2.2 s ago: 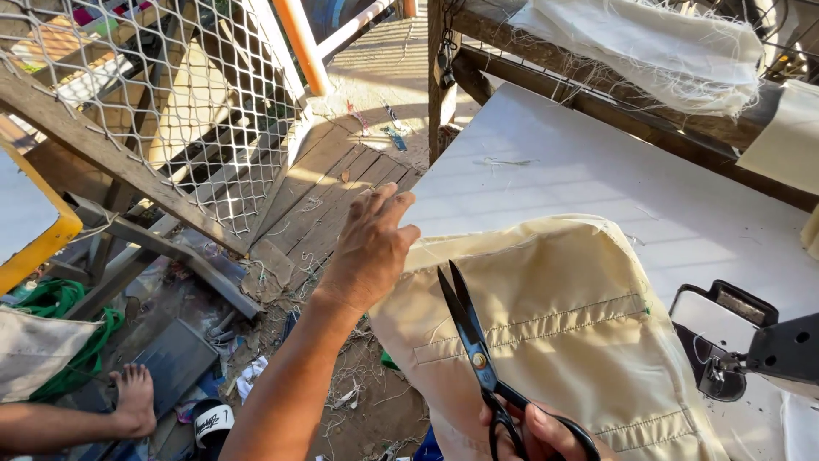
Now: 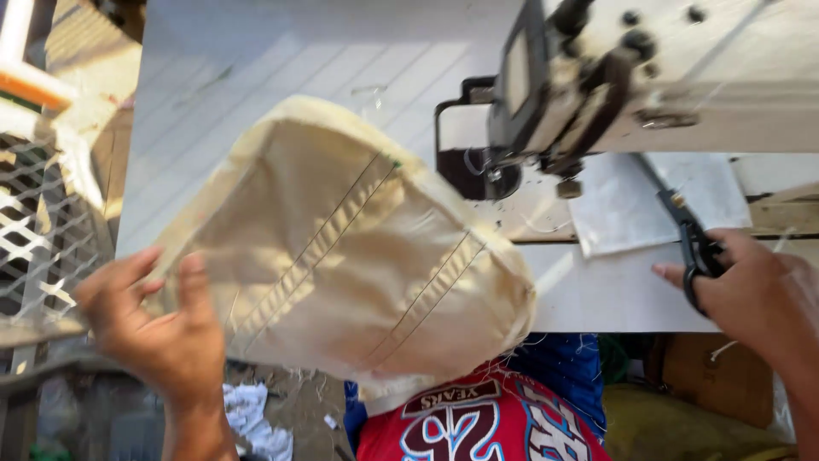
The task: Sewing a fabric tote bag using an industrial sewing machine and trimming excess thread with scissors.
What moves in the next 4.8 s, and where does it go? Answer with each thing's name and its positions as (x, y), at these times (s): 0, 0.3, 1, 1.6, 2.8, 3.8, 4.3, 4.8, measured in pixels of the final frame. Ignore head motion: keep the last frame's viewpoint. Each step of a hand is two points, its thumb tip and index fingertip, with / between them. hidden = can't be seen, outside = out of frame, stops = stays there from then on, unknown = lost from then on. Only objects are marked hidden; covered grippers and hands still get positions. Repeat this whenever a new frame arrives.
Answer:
black tailor's scissors: (680, 210) (715, 241) (804, 319) (703, 331) (640, 306) (611, 321) (592, 341) (756, 316)
cream tote bag with green handles: (352, 256) (331, 287) stops
left hand: (201, 256)/(170, 260) (235, 382)/(218, 384) (528, 400)/(513, 363) (518, 361)/(530, 361) (516, 385)/(521, 394) (526, 441)/(532, 449) outside (515, 400)/(527, 384)

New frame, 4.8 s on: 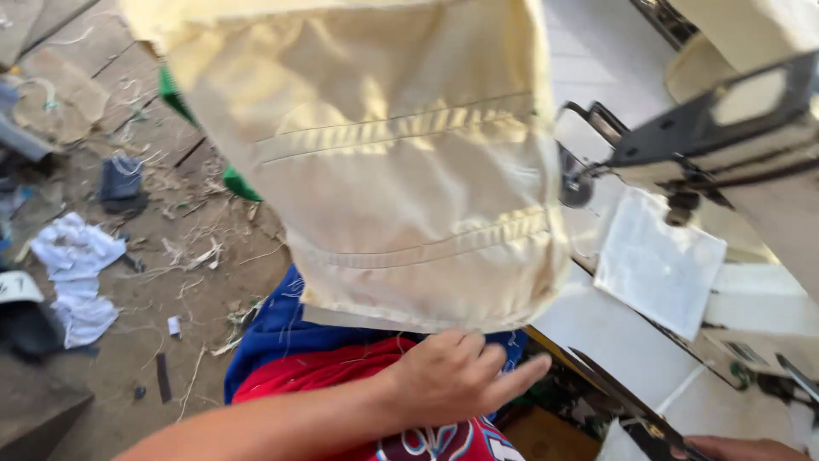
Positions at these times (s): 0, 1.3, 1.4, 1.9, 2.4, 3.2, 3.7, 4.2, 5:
black tailor's scissors: (642, 412) (569, 397) (555, 397) (536, 403) (510, 395) (531, 397) (713, 293) (715, 269) (715, 269)
cream tote bag with green handles: (397, 160) (397, 160) (397, 160) (397, 160) (397, 160) (397, 160) (397, 160) (421, 169) (302, 108)
left hand: (505, 358)/(529, 349) (311, 372)/(276, 388) (404, 365)/(359, 358) (419, 368)/(390, 352) (406, 384)/(405, 396) (354, 380)/(359, 383) (177, 179)/(149, 158) (199, 73)/(139, 6) outside
right hand: (693, 454)/(667, 434) (660, 424)/(630, 393) (596, 436)/(574, 399) (583, 435)/(560, 401) (568, 439)/(543, 398) (600, 429)/(567, 381) (657, 333)/(680, 320) unknown

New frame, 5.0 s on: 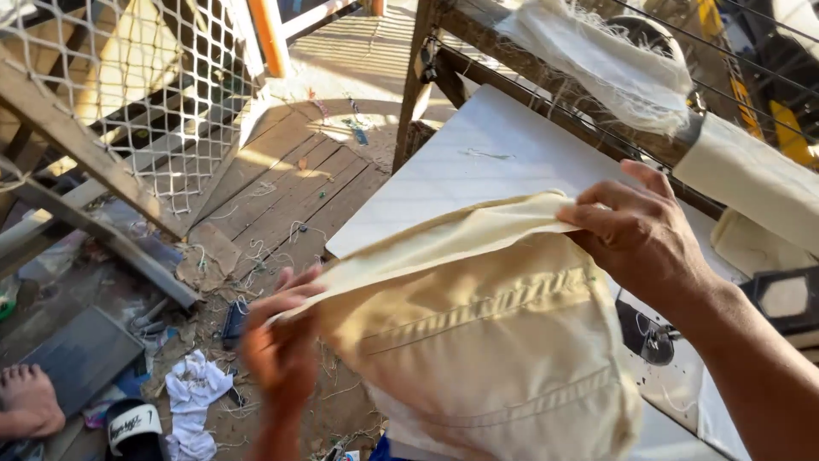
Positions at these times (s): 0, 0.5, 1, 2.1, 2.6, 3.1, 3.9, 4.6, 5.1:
cream tote bag with green handles: (480, 333) (286, 151) hidden (518, 228) (512, 228) (505, 226) (497, 230) (501, 226) (517, 213)
right hand: (556, 236)/(554, 214) (365, 313)/(385, 322) unknown

